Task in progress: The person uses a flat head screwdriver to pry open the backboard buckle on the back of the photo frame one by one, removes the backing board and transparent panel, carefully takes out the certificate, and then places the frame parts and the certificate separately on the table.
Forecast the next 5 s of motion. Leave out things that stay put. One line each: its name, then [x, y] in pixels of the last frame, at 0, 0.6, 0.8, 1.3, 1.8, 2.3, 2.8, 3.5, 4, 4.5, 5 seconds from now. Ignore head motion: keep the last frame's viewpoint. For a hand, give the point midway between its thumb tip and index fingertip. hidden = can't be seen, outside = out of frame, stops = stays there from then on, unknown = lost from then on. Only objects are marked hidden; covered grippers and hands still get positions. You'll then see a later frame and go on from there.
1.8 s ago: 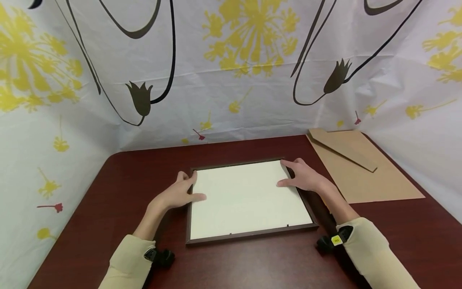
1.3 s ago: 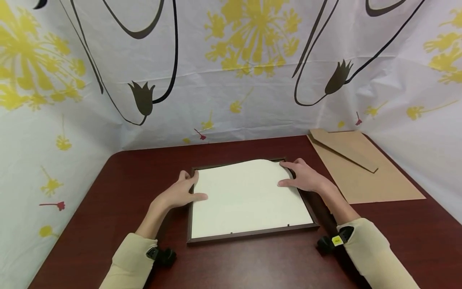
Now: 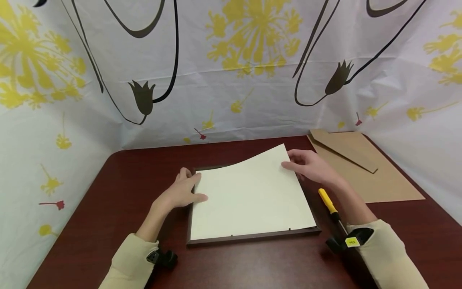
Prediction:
cream paper certificate: [248, 197] [246, 197] [245, 197] [245, 201] [245, 207] [246, 198] [241, 191] [232, 165] [226, 153] [221, 140] hidden
left hand: [208, 184] [227, 177] [236, 179] [245, 178] [249, 179] [253, 180] [246, 178] [210, 163] [175, 156] [151, 141] unknown
right hand: [286, 166] [277, 166] [271, 166] [257, 173] [254, 176] [252, 180] [254, 176] [273, 153] [290, 138] [291, 144] unknown

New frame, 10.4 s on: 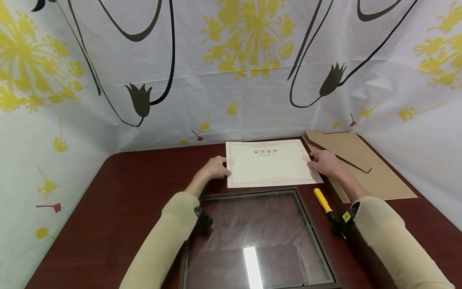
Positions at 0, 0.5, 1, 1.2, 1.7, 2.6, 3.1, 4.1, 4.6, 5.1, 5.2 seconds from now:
dark brown photo frame: [255, 234] [255, 234] [255, 234] [255, 234] [254, 234] [253, 226] [253, 224] stops
transparent plastic panel: [255, 234] [255, 234] [255, 234] [255, 234] [255, 234] [253, 226] [253, 224] stops
left hand: [232, 166] [226, 165] [210, 171] [205, 179] [197, 194] [198, 192] [199, 191] [200, 187] [197, 183] stops
right hand: [313, 159] [313, 159] [304, 166] [299, 174] [294, 187] [297, 182] stops

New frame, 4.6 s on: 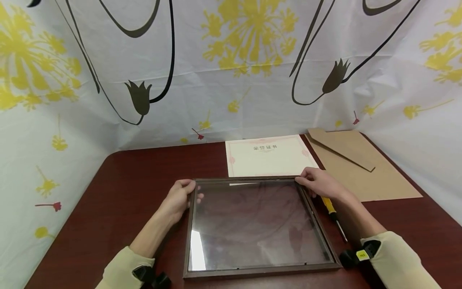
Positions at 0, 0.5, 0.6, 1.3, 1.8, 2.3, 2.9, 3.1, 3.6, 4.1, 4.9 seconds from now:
transparent plastic panel: [256, 222] [255, 221] [255, 221] [256, 224] [256, 224] [255, 223] [254, 223] [247, 222] [234, 208] [230, 187] [207, 168]
left hand: [198, 182] [201, 181] [201, 182] [203, 192] [202, 191] [205, 186] [208, 197] [202, 194] [191, 180] [182, 168] [158, 149]

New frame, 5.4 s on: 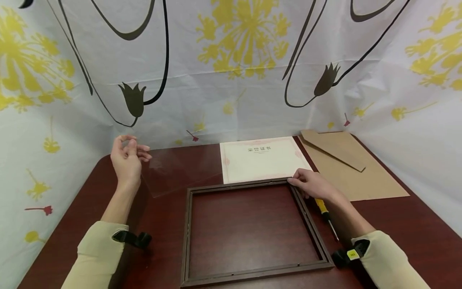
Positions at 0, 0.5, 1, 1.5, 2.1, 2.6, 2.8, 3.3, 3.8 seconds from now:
transparent plastic panel: [184, 162] [174, 159] [169, 167] [168, 172] [171, 172] [172, 171] [174, 171] [178, 170] hidden
left hand: [138, 138] [122, 139] [115, 142] [119, 144] [126, 151] [141, 159] [144, 162] [149, 163] unknown

